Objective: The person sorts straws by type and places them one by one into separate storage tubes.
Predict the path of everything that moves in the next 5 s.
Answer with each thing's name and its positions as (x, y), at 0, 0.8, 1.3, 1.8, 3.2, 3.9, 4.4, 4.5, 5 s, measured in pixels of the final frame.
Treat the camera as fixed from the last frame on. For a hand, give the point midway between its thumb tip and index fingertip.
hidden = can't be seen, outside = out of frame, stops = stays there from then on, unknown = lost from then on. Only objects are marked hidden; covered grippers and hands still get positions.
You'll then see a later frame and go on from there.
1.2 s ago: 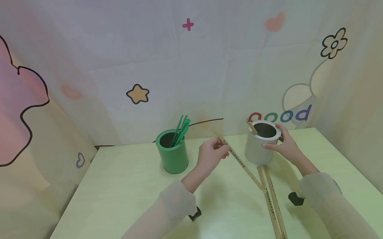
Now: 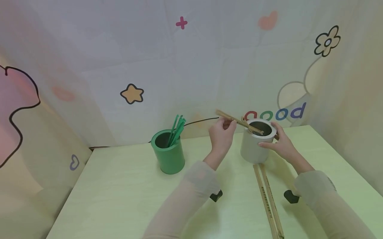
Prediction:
brown paper-wrapped straw: (241, 122) (258, 130) stops
brown paper-wrapped straw: (265, 202) (265, 202) (265, 202) (265, 202) (267, 204) (255, 206) (243, 209) (241, 210) (238, 210)
brown paper-wrapped straw: (272, 200) (272, 200) (272, 200) (272, 200) (271, 202) (258, 204) (246, 207) stops
left hand: (234, 121) (247, 131) (245, 147) (247, 167) (268, 190) (256, 196) (244, 202) (242, 203) (238, 188)

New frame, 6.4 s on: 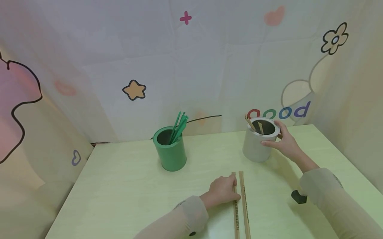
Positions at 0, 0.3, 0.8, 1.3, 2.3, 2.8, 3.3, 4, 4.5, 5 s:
brown paper-wrapped straw: (236, 209) (234, 209) (238, 208) (235, 209) (234, 197) (242, 161) (237, 120) (244, 117) (251, 122) (255, 126)
left hand: (237, 187) (235, 187) (237, 188) (235, 189) (234, 169) (239, 143) (234, 118) (238, 112) (247, 118) (246, 125)

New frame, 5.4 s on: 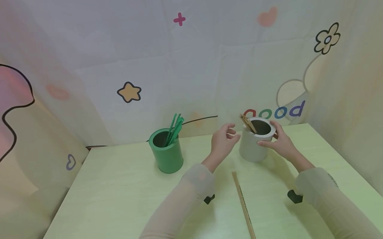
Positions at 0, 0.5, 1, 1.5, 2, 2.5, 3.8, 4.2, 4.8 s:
brown paper-wrapped straw: (244, 207) (244, 207) (244, 207) (244, 207) (244, 207) (245, 207) (241, 203) (242, 195) (242, 153)
left hand: (237, 129) (235, 145) (238, 166) (241, 180) (243, 187) (243, 187) (239, 178) (241, 172) (237, 141)

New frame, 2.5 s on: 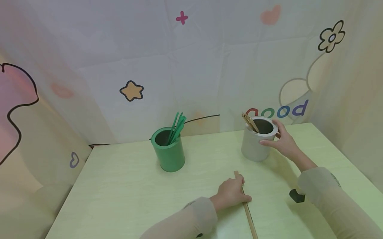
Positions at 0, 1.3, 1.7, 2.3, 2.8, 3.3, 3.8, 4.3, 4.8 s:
brown paper-wrapped straw: (247, 206) (243, 202) (244, 194) (245, 152) (232, 118) (236, 113) (240, 117) (250, 123) (252, 125)
left hand: (245, 186) (241, 177) (243, 171) (239, 140) (232, 119) (232, 112) (235, 115) (246, 122) unknown

